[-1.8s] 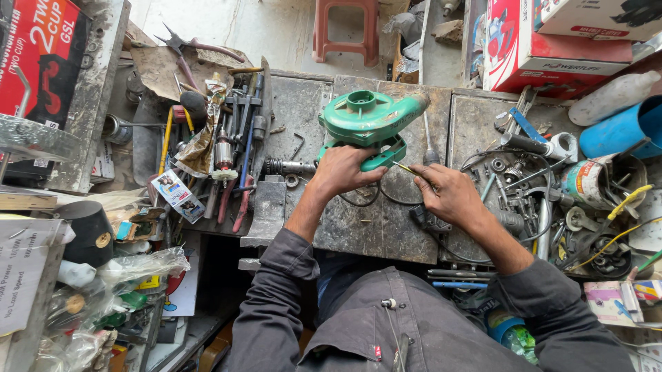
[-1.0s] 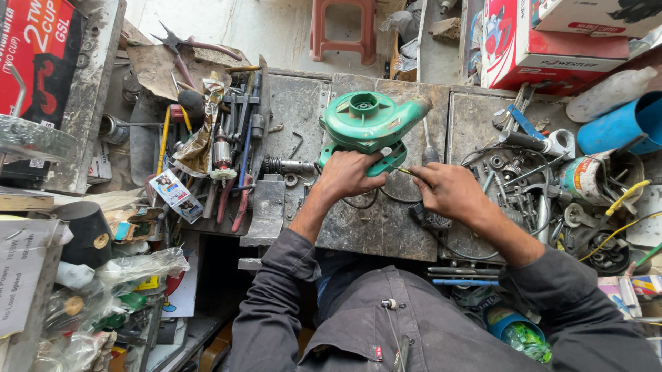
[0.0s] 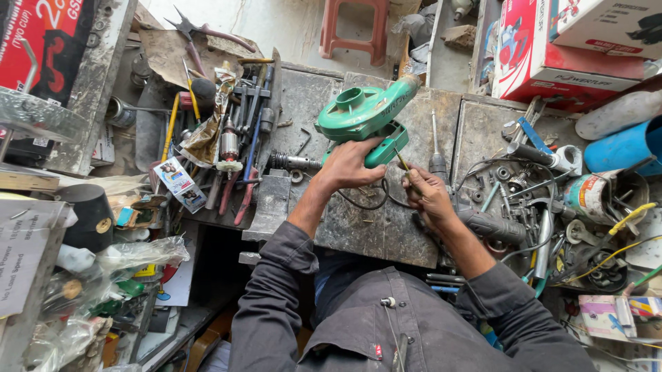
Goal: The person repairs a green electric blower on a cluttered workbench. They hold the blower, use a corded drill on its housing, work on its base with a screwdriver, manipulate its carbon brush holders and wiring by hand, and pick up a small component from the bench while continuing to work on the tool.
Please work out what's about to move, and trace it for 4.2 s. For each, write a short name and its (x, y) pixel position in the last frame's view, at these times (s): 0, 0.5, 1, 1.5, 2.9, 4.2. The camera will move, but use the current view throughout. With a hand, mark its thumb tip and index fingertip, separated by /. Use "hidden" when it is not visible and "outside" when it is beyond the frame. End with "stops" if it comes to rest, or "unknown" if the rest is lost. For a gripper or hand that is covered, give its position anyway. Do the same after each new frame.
green electric blower: (362, 116) (354, 117) (363, 118) (359, 119) (376, 119) (375, 115)
small yellow screwdriver: (404, 165) (408, 174) (406, 175) (407, 177) (412, 193) (395, 185)
curved green handle cover: (389, 148) (386, 143) (393, 152) (393, 147) (403, 161) (401, 155)
left hand: (381, 169)/(382, 139) (381, 172)/(379, 128) (387, 181)/(387, 136) (390, 179)/(388, 131) (391, 188)/(394, 143) (381, 176)/(384, 148)
right hand: (412, 168)/(400, 161) (409, 181)/(406, 167) (413, 185)/(409, 171) (411, 183)/(405, 173) (412, 197)/(413, 183) (399, 189)/(395, 175)

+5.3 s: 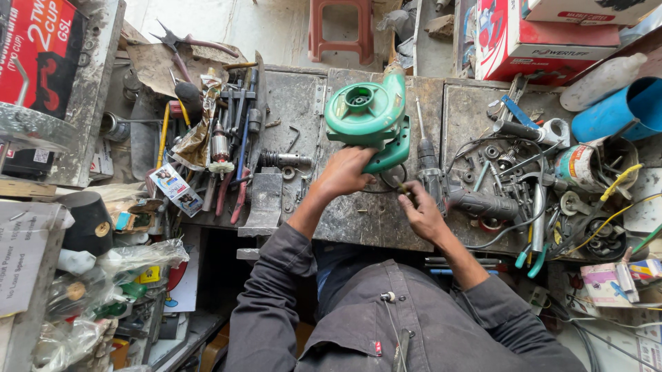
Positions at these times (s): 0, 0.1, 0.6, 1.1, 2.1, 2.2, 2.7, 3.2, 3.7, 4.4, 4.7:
green electric blower: (365, 112) (371, 116) (381, 132) (382, 133) (381, 134) stops
small yellow screwdriver: (403, 189) (413, 181) (385, 189) (360, 197) (372, 206) (382, 206) (424, 174) (424, 191) (389, 213) (387, 208) (383, 209)
curved green handle cover: (393, 155) (397, 160) (386, 181) (364, 182) (368, 181) (371, 181) (382, 183) (384, 193) (323, 206) (310, 190) (310, 190)
left hand: (369, 178)/(376, 150) (370, 183)/(374, 161) (373, 189)/(374, 175) (350, 163)/(356, 155) (352, 165)/(356, 163) (352, 166)/(354, 164) (355, 176)/(350, 166) (351, 180)/(346, 169) (303, 178)/(303, 170) (367, 197)/(363, 182) (375, 200)/(372, 187)
right hand: (394, 192)/(396, 185) (398, 192)/(404, 179) (389, 194)/(391, 172) (362, 197)/(371, 171) (378, 197)/(374, 177) (378, 195)/(384, 178) (407, 170)/(415, 158) (400, 189)/(401, 185) (376, 224)/(378, 214) (390, 215)/(386, 202) (394, 200)/(394, 190)

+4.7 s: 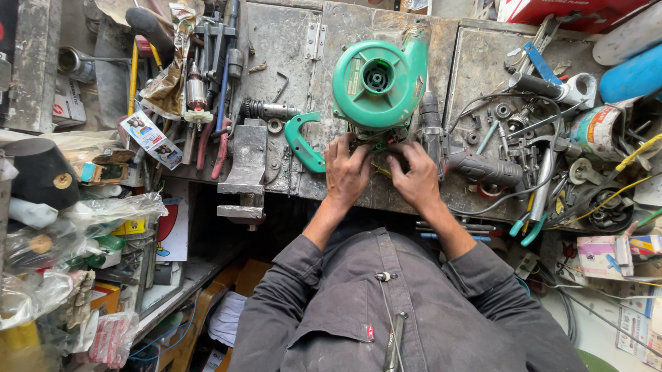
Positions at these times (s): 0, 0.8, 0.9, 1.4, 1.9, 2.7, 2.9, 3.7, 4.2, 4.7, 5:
green electric blower: (378, 86) (379, 86) (379, 86) (379, 85) (380, 84) (382, 85) (383, 85) (385, 84) (386, 87) (389, 88) (391, 87)
left hand: (370, 158)/(367, 144) (352, 159)/(351, 160) (349, 166)/(349, 169) (349, 170)/(350, 170) (343, 166)/(344, 167) (359, 149)/(345, 134) (360, 150)/(346, 135) (360, 149)/(345, 134) (361, 151)/(347, 136) (362, 152)/(352, 142) (362, 152)/(352, 143)
right hand: (390, 159)/(391, 147) (391, 147)/(387, 138) (390, 147)/(387, 138) (379, 144)/(378, 135) (387, 140)/(386, 132) (377, 142)/(376, 137) (377, 141)/(378, 138) (369, 146)/(375, 142) (369, 138)/(376, 139) (370, 133)/(377, 128) (371, 132)/(378, 125)

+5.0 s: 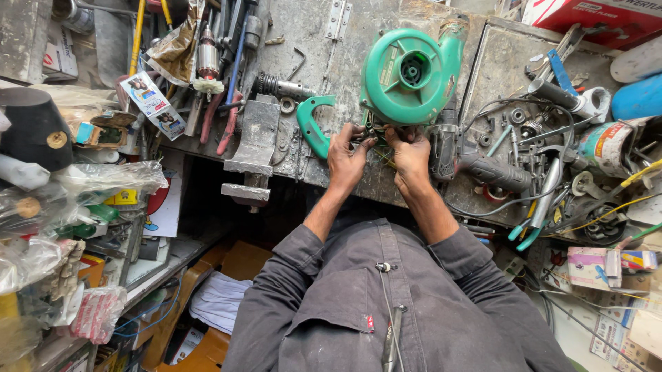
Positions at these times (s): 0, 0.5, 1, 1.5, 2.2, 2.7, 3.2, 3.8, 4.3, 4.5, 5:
green electric blower: (411, 77) (404, 78) (398, 77) (396, 77) (394, 77) (396, 77) (399, 77) stops
left hand: (372, 142)/(362, 132) (369, 140)/(359, 130) (361, 136)/(355, 132) (360, 136)/(354, 132) (359, 136)/(352, 132) (360, 137)/(354, 133) stops
right hand: (384, 123)/(393, 115) (406, 126)/(413, 125) (401, 142)/(400, 130) (404, 138)/(401, 132) (420, 141)/(421, 134) (415, 144)/(416, 140) (381, 149)/(388, 140) (381, 142)/(384, 137) (382, 139)/(386, 137) (384, 141)/(388, 139) (398, 133)/(402, 133)

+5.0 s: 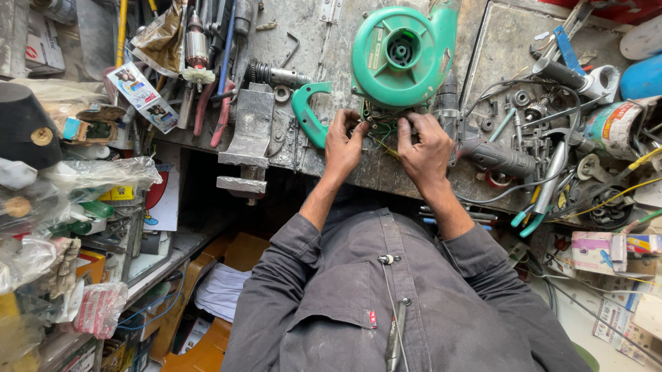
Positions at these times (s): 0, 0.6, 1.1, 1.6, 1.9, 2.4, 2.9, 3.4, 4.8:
green electric blower: (401, 59) (404, 59) (409, 60) (411, 50) (416, 46) (413, 49) (424, 48) stops
small yellow screwdriver: (390, 151) (390, 151) (390, 151) (390, 151) (390, 151) (390, 151) (399, 141) (383, 99) (402, 62)
left hand: (364, 124)/(357, 118) (368, 127)/(359, 101) (372, 127)/(365, 104) (382, 119)/(377, 104) (388, 115)/(383, 101) (393, 160)/(393, 139) (401, 170)/(404, 155) (363, 125)/(369, 109) (372, 72)/(369, 74)
right hand: (399, 119)/(403, 119) (380, 118)/(382, 113) (387, 115)/(387, 112) (396, 109)/(396, 104) (404, 102)/(405, 98) (405, 101)/(404, 97) (418, 88)/(417, 88) (414, 99)/(413, 98) (403, 102)/(404, 98)

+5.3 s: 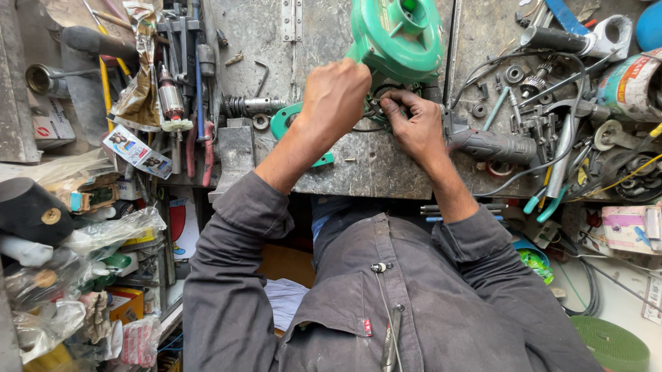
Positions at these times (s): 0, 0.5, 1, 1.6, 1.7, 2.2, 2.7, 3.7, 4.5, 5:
green electric blower: (396, 43) (397, 44) (395, 54) (358, 66) (365, 64) (370, 59) (370, 60) (377, 60) (368, 61) (366, 64)
small yellow screwdriver: (358, 74) (357, 75) (348, 101) (339, 127) (340, 126) (350, 122) (348, 127) (346, 119) (333, 111) (331, 111)
left hand: (349, 85)/(349, 86) (345, 83)/(346, 79) (334, 120)/(338, 117) (325, 139)/(330, 131) (326, 140)/(332, 127) (334, 142)/(338, 132) (335, 138)/(341, 126) (360, 115)/(364, 113) (349, 108)/(352, 113) (345, 108)/(350, 111)
right hand: (385, 101)/(386, 96) (385, 105)/(386, 101) (377, 119)/(377, 114) (363, 129)/(363, 120) (365, 128)/(364, 118) (376, 124)/(374, 111) (378, 124)/(376, 113) (385, 115)/(385, 111) (393, 124)/(395, 114) (388, 134)/(388, 127)

